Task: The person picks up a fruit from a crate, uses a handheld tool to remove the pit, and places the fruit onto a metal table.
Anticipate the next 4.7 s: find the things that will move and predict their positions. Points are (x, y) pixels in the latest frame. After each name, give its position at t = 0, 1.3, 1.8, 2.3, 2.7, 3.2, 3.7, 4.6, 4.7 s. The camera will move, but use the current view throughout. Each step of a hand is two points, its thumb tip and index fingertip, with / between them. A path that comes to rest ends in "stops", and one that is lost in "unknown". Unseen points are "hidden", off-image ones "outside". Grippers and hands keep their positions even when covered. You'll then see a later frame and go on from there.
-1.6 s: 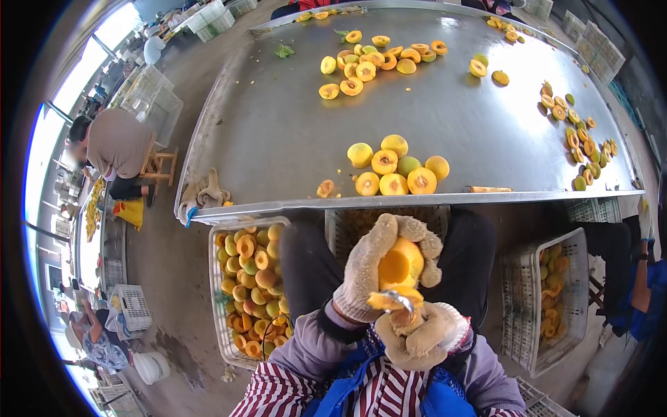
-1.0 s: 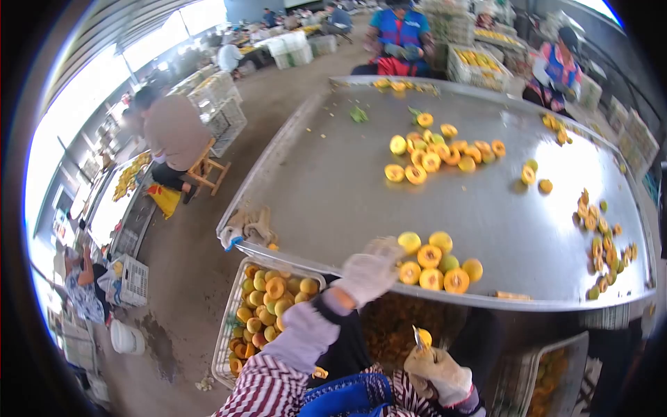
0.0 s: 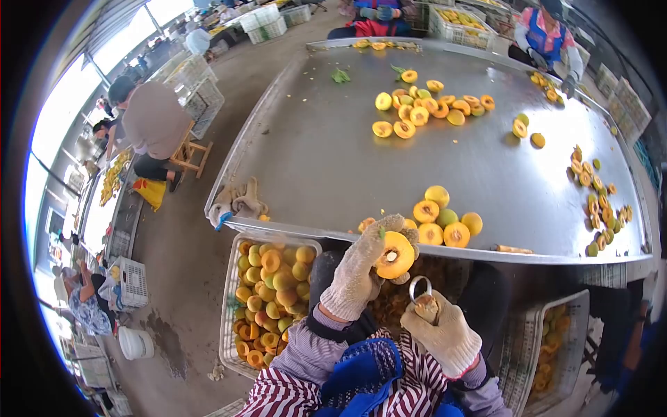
metal loop pitting tool with wooden handle: (422, 297) hidden (448, 322) (430, 315) (424, 307) (432, 314) (420, 306) (409, 303) (410, 305)
yellow peach half: (394, 255) (443, 331) hidden hidden hidden hidden hidden hidden hidden
yellow peach half: (409, 226) (409, 226) (409, 226) (411, 231) (410, 231) (157, 73) (376, 275) (398, 289) (402, 291)
left hand: (382, 236)/(397, 226) (462, 340)/(477, 323) (314, 256)/(314, 251) (412, 239)/(403, 224) (419, 238)/(420, 219) (171, 73)/(148, 58) (384, 299)/(395, 254) (391, 268)/(416, 264) (394, 268)/(422, 265)
right hand: (405, 318)/(414, 312) (437, 367)/(420, 370) (439, 348)/(441, 354) (418, 337)/(421, 342) (410, 324)/(414, 327) (418, 328)/(421, 331) (406, 321)/(409, 321) (391, 326)/(403, 308) (392, 327)/(403, 308)

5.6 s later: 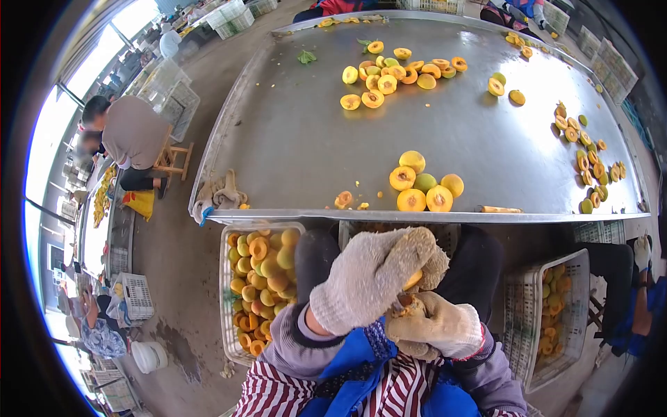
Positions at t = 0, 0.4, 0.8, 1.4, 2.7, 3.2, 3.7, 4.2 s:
metal loop pitting tool with wooden handle: (406, 303) (413, 312) (414, 311) (412, 308) (421, 253) (417, 267) (430, 265) (431, 301)
yellow peach half: (411, 278) (426, 295) (427, 293) (428, 291) hidden hidden hidden hidden
yellow peach half: (402, 178) (402, 178) (402, 178) (402, 178) (415, 222) (411, 250) (421, 245) (418, 276)
left hand: (420, 249)/(428, 247) (441, 275)/(442, 270) (425, 278)/(428, 259) (415, 257)/(444, 278) (401, 194)/(431, 196) (392, 223)/(428, 223) (430, 249)/(435, 210) (441, 269)/(446, 259)
right hand: (386, 326)/(393, 335) (403, 334)/(402, 345) (400, 328)/(406, 345) (424, 324)/(413, 338) (403, 271)/(408, 266) (398, 280)/(409, 267) (414, 278)/(408, 288) (417, 317)/(419, 330)

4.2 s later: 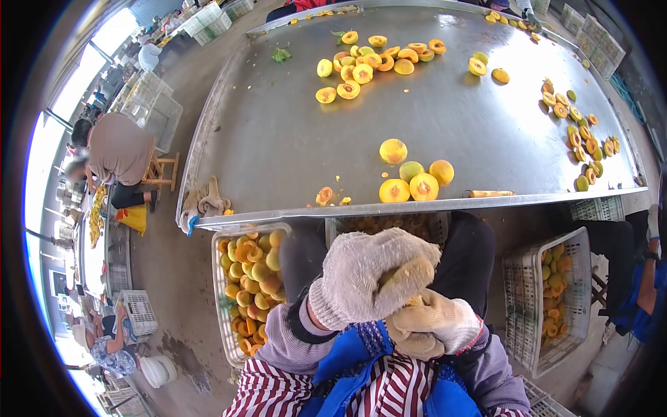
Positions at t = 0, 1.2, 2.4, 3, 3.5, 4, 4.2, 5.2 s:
metal loop pitting tool with wooden handle: (413, 301) (395, 280) (381, 271) hidden hidden hidden hidden hidden
yellow peach half: (394, 191) hidden (341, 249) hidden hidden hidden (354, 351) hidden
yellow peach half: (423, 187) (423, 187) (423, 187) (423, 187) (423, 187) (423, 187) (423, 187) (386, 184)
left hand: (418, 269)/(424, 256) (401, 195)/(395, 185) (330, 242)/(363, 209) (401, 283)/(411, 256) (402, 313)/(410, 282) (392, 331)/(414, 323) (381, 297)/(415, 300) unknown
right hand: (397, 320)/(402, 333) (387, 302)/(395, 312) (358, 289)/(369, 273) (380, 326)/(385, 334) (423, 302)/(410, 323) (411, 328)/(420, 350) (401, 323)/(414, 344) unknown

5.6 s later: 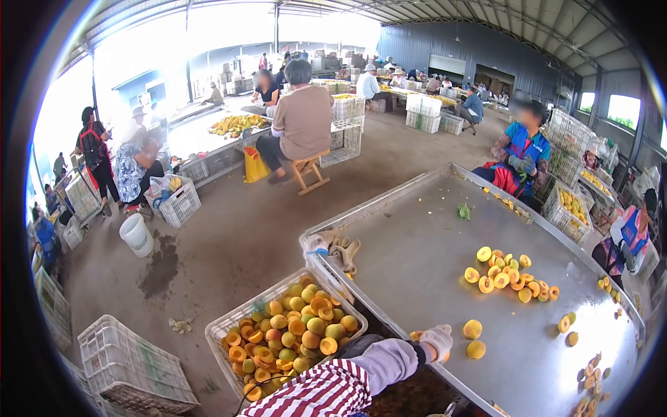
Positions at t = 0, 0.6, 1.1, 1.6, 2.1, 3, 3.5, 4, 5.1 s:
metal loop pitting tool with wooden handle: (450, 410) (436, 407) (435, 413) outside outside (440, 410) (457, 409) outside outside
yellow peach half: (442, 353) (431, 373) (432, 402) (432, 409) (432, 416) hidden hidden hidden hidden
green peach half: hidden (438, 343) (438, 343) (438, 343) (438, 343) (451, 338) outside outside hidden
yellow peach half: (475, 349) (475, 349) (475, 349) (475, 349) (475, 349) (475, 349) (475, 349) (478, 351) (478, 408)
left hand: (439, 352)/(443, 341) (450, 348)/(460, 353) (458, 383)/(471, 384) (473, 411)/(473, 410) (474, 390)/(479, 405) (448, 344)/(452, 332) (470, 370)/(475, 361) (485, 357)/(494, 345) (498, 395)/(505, 390)
right hand: outside/(427, 416) (418, 414)/(422, 410) (420, 416)/(429, 416) outside outside (430, 412)/outside (447, 409)/(442, 414) outside outside

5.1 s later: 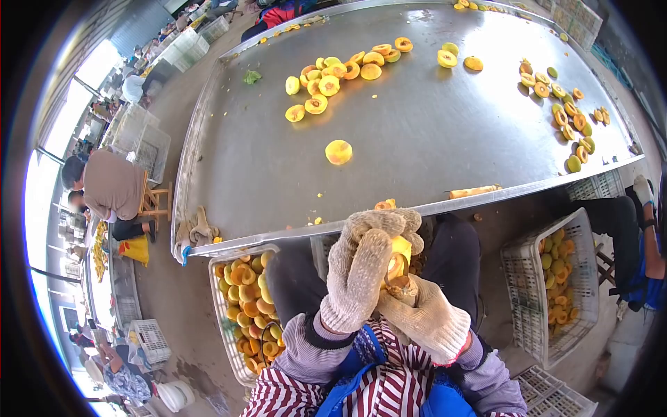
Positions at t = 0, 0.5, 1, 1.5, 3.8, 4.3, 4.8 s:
metal loop pitting tool with wooden handle: (399, 280) (446, 248) (393, 277) (370, 295) (373, 272) hidden hidden
yellow peach half: (396, 257) (397, 279) (342, 268) (344, 280) hidden hidden hidden
left hand: (378, 244)/(393, 217) (405, 286)/(406, 250) (333, 267)/(337, 233) (297, 271)/(344, 239) (349, 161)/(334, 136) unknown
right hand: (376, 297)/(379, 293) (421, 265)/(422, 272) (378, 297)/(383, 291) (355, 318)/(372, 304) (371, 293)/(381, 311) unknown

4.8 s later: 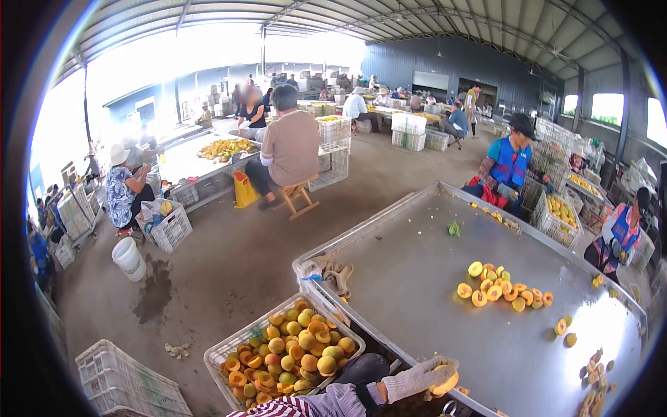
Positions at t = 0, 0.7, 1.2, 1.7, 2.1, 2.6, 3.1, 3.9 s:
metal loop pitting tool with wooden handle: hidden (446, 411) (443, 416) outside outside outside outside hidden
yellow peach half: hidden (458, 387) (478, 397) (484, 400) (490, 405) (476, 398) (488, 403) hidden

